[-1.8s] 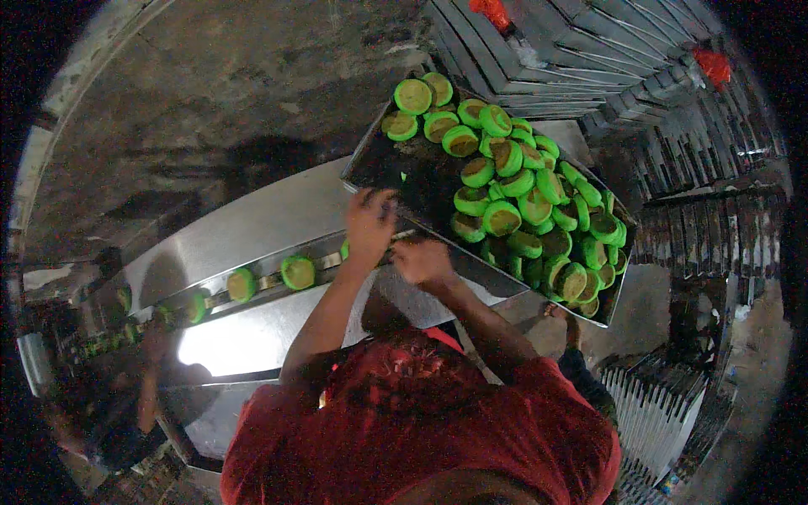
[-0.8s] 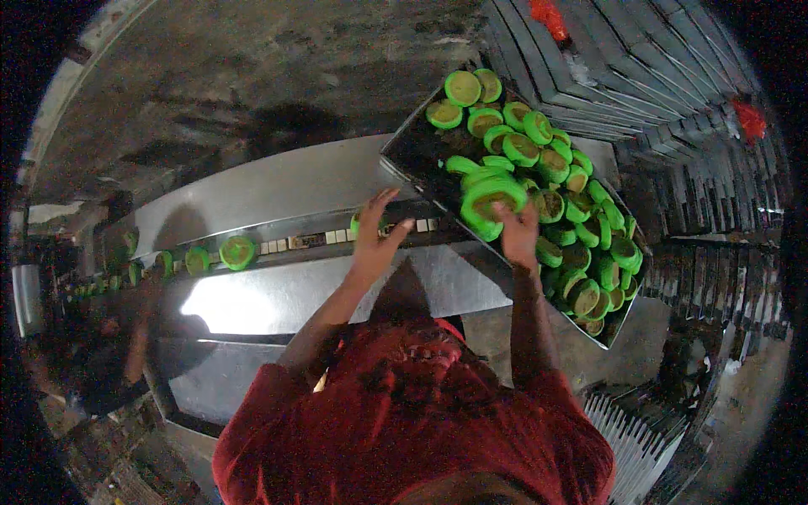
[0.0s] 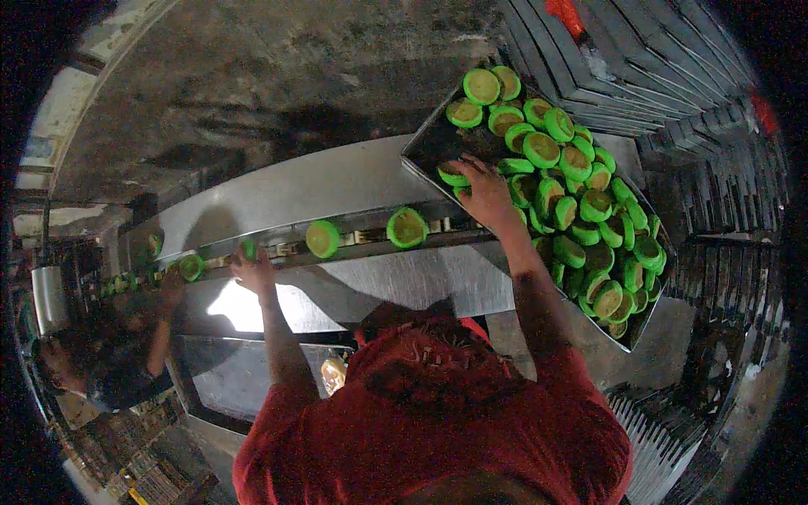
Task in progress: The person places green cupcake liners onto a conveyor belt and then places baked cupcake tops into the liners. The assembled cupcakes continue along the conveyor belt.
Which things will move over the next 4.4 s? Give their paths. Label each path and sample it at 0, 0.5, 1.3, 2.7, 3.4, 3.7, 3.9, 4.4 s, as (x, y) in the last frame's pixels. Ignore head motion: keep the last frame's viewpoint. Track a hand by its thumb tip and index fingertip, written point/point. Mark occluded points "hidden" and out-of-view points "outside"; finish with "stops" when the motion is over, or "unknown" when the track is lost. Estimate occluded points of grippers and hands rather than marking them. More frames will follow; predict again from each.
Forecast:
green round cake: (250, 250) (205, 256) hidden hidden hidden hidden hidden hidden
green round cake: (454, 174) (414, 231) (295, 247) hidden hidden hidden hidden hidden
green round cake: hidden (467, 190) (361, 239) hidden hidden hidden hidden hidden
green round cake: hidden hidden (424, 224) (245, 251) hidden hidden hidden hidden
green round cake: hidden hidden (508, 120) (510, 111) (265, 247) (285, 233) (380, 235) (302, 235)
green round cake: hidden hidden hidden hidden (545, 213) (545, 213) (543, 210) (394, 227)
left hand: (257, 246)/(242, 246) (408, 185)/(411, 173) (358, 233)/(349, 216) (528, 142)/(532, 116) (267, 245)/(251, 240) (288, 233)/(276, 225) (369, 232)/(355, 213) (257, 230)/(239, 221)
right hand: (454, 186)/(451, 166) (433, 219)/(433, 209) (433, 228)/(431, 204) (505, 212)/(508, 177) (401, 227)/(405, 216) (475, 196)/(481, 183) (545, 217)/(553, 191) (412, 222)/(412, 208)

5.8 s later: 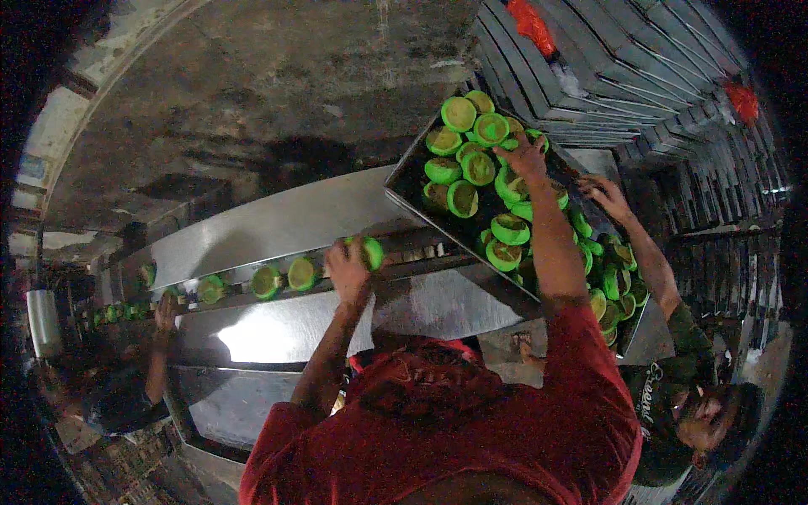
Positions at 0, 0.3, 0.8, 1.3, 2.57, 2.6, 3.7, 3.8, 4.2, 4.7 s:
green round cake: (510, 148) (501, 165) (354, 255) (280, 274) hidden hidden hidden hidden hidden hidden
green round cake: hidden hidden hidden hidden (401, 253) (257, 281) (257, 281) (257, 281) (257, 281) hidden
green round cake: (442, 169) (442, 169) (442, 169) (442, 169) (401, 161) (387, 163) (327, 267) stops
green round cake: hidden hidden hidden hidden (429, 191) (429, 191) (434, 186) (401, 214) (333, 269) (333, 269)
green round cake: hidden hidden hidden hidden (505, 226) (505, 226) (503, 209) (468, 225) (282, 288) (282, 288)
green round cake: hidden hidden hidden hidden hidden hidden hidden hidden (494, 235) (424, 243)
green round cake: hidden hidden hidden hidden hidden hidden hidden hidden (538, 242) (494, 214)
left hand: (384, 260)/(356, 237) (418, 233)/(406, 213) (370, 259)/(359, 247) (446, 201)/(445, 187) (401, 170)/(397, 151) (384, 172)/(380, 153) (425, 183)/(422, 166) (391, 214)/(386, 198) (439, 221)/(437, 209) (420, 249)/(413, 227)
right hand: (497, 149)/(521, 129) (503, 175)/(515, 149) (435, 221)/(440, 200) (462, 176)/(474, 159) (416, 227)/(420, 218) (422, 215)/(426, 205) (489, 219)/(496, 203) (457, 238)/(461, 220) (448, 259)/(450, 244) (493, 221)/(509, 197)

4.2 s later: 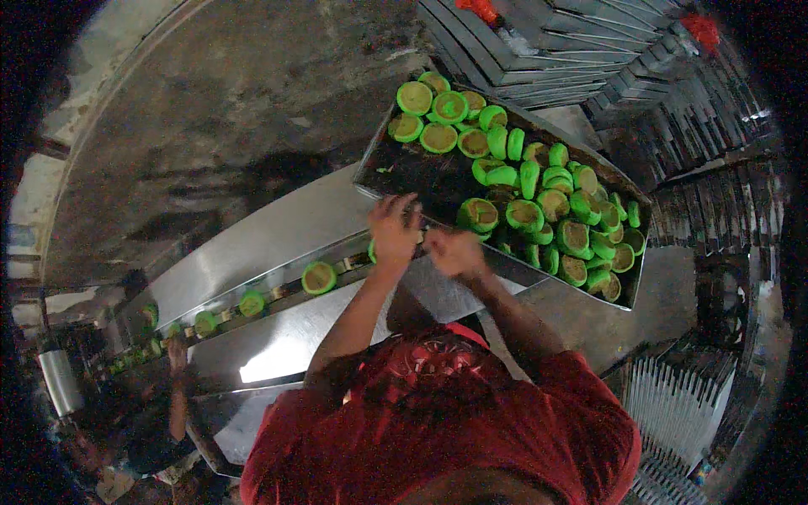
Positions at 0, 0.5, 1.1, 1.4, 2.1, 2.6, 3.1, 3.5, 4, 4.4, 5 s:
green round cake: (477, 215) (406, 236) (307, 285) (307, 285) hidden hidden hidden hidden hidden hidden hidden
green round cake: (524, 215) (471, 193) (375, 252) (375, 252) (375, 252) hidden hidden hidden hidden hidden hidden
green round cake: hidden hidden (468, 214) (477, 214) (320, 275) hidden hidden hidden hidden hidden hidden
green round cake: hidden hidden hidden (532, 188) (400, 230) (383, 241) (332, 268) (332, 268) (332, 268) hidden hidden
green round cake: hidden hidden hidden hidden hidden (491, 200) (451, 206) (405, 243) (336, 263) hidden hidden
green round cake: hidden hidden hidden hidden hidden hidden hidden hidden (512, 238) (434, 233) (270, 290)
green round cake: hidden hidden hidden hidden hidden hidden hidden hidden (537, 210) (522, 204) (401, 227)
left hand: (417, 211)/(412, 199) (404, 242)/(393, 222) (443, 205)/(443, 190) (470, 218)/(461, 200) (420, 246)/(398, 207) (400, 252)/(372, 224) (412, 256)/(399, 221) (393, 235)/(393, 224) (478, 230)/(475, 218) (439, 241)/(439, 216) (353, 258)/(338, 248)
right hand: (433, 248)/(433, 233) (471, 201)/(484, 173) (464, 233)/(465, 221) (529, 203)/(541, 177) (455, 202)/(468, 183) (492, 217)/(490, 181) (446, 204)/(451, 193) (464, 235)/(468, 210) (543, 216)/(557, 198) (533, 209)/(540, 195) (406, 233)/(410, 215)

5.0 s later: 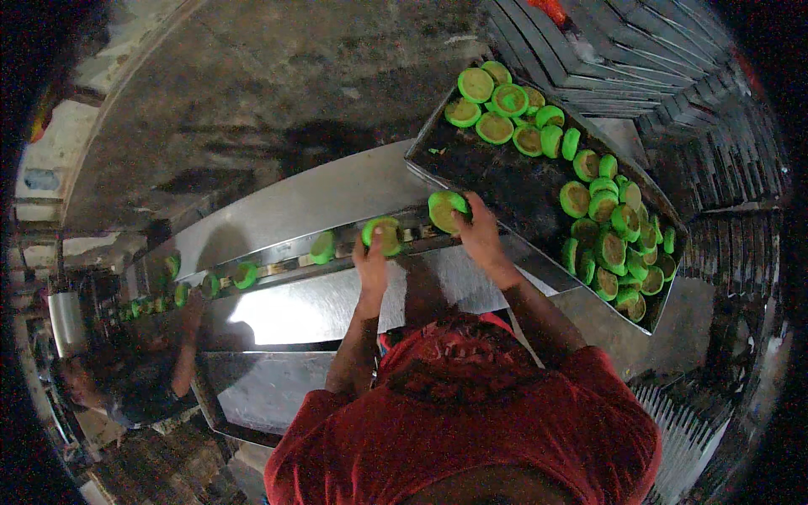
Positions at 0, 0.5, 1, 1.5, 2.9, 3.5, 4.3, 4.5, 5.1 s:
green round cake: (447, 211) (388, 240) (388, 240) (388, 240) hidden hidden hidden hidden hidden
green round cake: (383, 236) (323, 254) (323, 254) (323, 254) hidden hidden hidden hidden hidden
green round cake: (574, 198) (574, 198) (470, 208) (320, 248) hidden hidden hidden hidden hidden
green round cake: hidden hidden (555, 165) (524, 208) hidden hidden hidden hidden hidden
green round cake: hidden hidden hidden (456, 145) (249, 259) hidden hidden hidden hidden
green round cake: hidden hidden hidden (535, 156) (529, 143) (420, 237) hidden hidden hidden
green round cake: hidden hidden hidden hidden hidden (469, 111) (367, 237) (332, 249) (264, 264)
green round cake: hidden hidden hidden hidden hidden hidden (462, 166) (419, 230) (324, 252)
green round cake: hidden hidden hidden hidden hidden hidden hidden (454, 169) (436, 176)
left hand: (389, 236)/(373, 224) (531, 189)/(522, 171) (483, 226)/(477, 199) (461, 177)/(454, 150) (261, 260)/(247, 258) (451, 159)/(450, 147) (360, 249)/(356, 232) (352, 220)/(348, 205) (434, 196)/(418, 168)
right hand: (449, 219)/(455, 200) (611, 189)/(621, 182) (575, 201)/(589, 197) (511, 215)/(530, 186) (503, 160)/(515, 143) (437, 215)/(438, 205) (466, 185)/(475, 166) (423, 250)/(416, 237) (515, 156)/(520, 140)

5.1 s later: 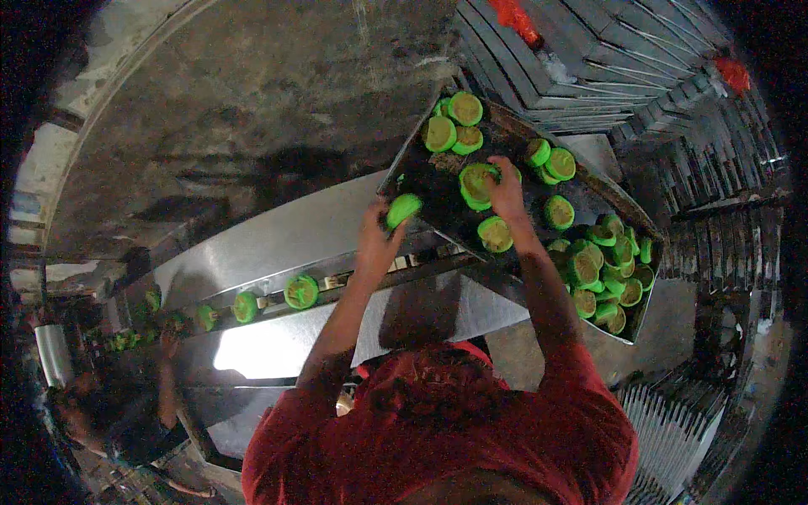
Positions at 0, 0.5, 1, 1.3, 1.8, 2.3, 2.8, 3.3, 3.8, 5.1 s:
green round cake: (403, 211) (298, 294) (298, 294) hidden hidden hidden hidden hidden hidden hidden
pair of green round cakes: (478, 184) (395, 234) (388, 272) hidden hidden hidden hidden hidden hidden hidden
green round cake: (438, 134) (438, 134) (441, 125) (411, 191) (343, 275) (343, 275) (343, 275) hidden hidden hidden
green round cake: (509, 174) (509, 174) (509, 174) (533, 182) (432, 239) (352, 272) (352, 272) hidden hidden hidden
green round cake: (558, 212) (558, 212) (558, 212) (523, 218) (455, 231) (422, 257) (362, 269) (362, 269) hidden hidden
green round cake: (495, 234) (495, 234) (495, 234) (495, 234) (495, 234) (495, 234) (486, 243) (369, 267) (369, 267) hidden
green round cake: (559, 163) (559, 163) (559, 163) (559, 163) (559, 163) (559, 163) (552, 172) (445, 240) (379, 269) hidden
green round cake: hidden (545, 174) (545, 174) (545, 174) (545, 174) (545, 174) (543, 177) (471, 236) (430, 248) hidden
left hand: (403, 228)/(386, 202) (356, 199)/(348, 194) (443, 151)/(445, 124) (403, 196)/(402, 175) (443, 265)/(432, 231) (423, 230)/(418, 220) (475, 256)/(477, 233) (452, 260)/(442, 224) (389, 264)/(384, 256) (456, 251)/(442, 236)
right hand: (483, 180)/(489, 163) (398, 257)/(398, 219) (475, 203)/(481, 182) (532, 199)/(543, 173) (463, 244)/(459, 222) (429, 274)/(431, 261) (534, 183)/(544, 160) (471, 241)/(466, 232) (429, 266)/(428, 249) (569, 209)/(574, 196)

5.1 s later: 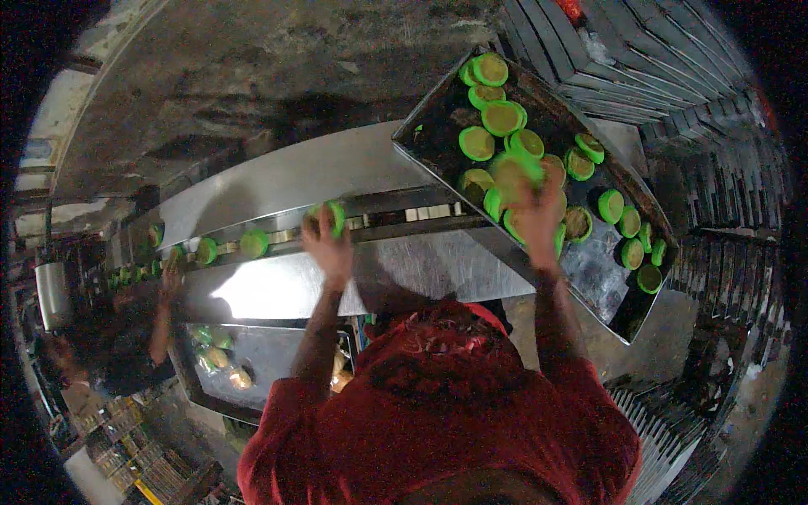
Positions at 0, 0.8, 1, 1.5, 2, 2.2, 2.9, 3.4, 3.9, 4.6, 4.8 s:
green round cake: (328, 218) (270, 230) (270, 230) hidden hidden hidden hidden hidden hidden hidden hidden
green round cake: (516, 174) (327, 213) (327, 213) hidden hidden hidden hidden hidden hidden hidden hidden
green round cake: (476, 184) (467, 167) (360, 214) (287, 231) hidden hidden hidden hidden hidden hidden hidden
green round cake: hidden hidden (463, 150) (463, 131) (275, 225) (261, 231) hidden hidden hidden hidden hidden
green round cake: (501, 119) (501, 119) (501, 119) (510, 116) (376, 201) (358, 208) (399, 212) (325, 222) hidden hidden hidden
pair of green round cakes: hidden hidden hidden hidden (532, 150) (532, 150) (532, 150) (531, 123) (418, 202) hidden hidden
green round cake: hidden hidden hidden hidden (534, 184) (534, 184) (534, 184) (528, 180) (329, 224) hidden hidden
left hand: (352, 230)/(331, 211) (458, 178)/(452, 150) (380, 215)/(373, 197) (468, 145)/(464, 123) (271, 223)/(265, 215) (303, 202)/(283, 190) (336, 219)/(325, 202) (531, 185)/(526, 165) (412, 229)/(387, 190) (458, 159)/(453, 138) (467, 150)/(457, 128)
right hand: (518, 189)/(532, 170) (516, 187)/(520, 175) (494, 170)/(493, 160) (508, 120)/(522, 91) (380, 203)/(377, 185) (390, 184)/(390, 166) (428, 209)/(420, 191) (525, 138)/(536, 114) (443, 186)/(421, 186) (487, 181)/(491, 171) (501, 164)/(509, 150)

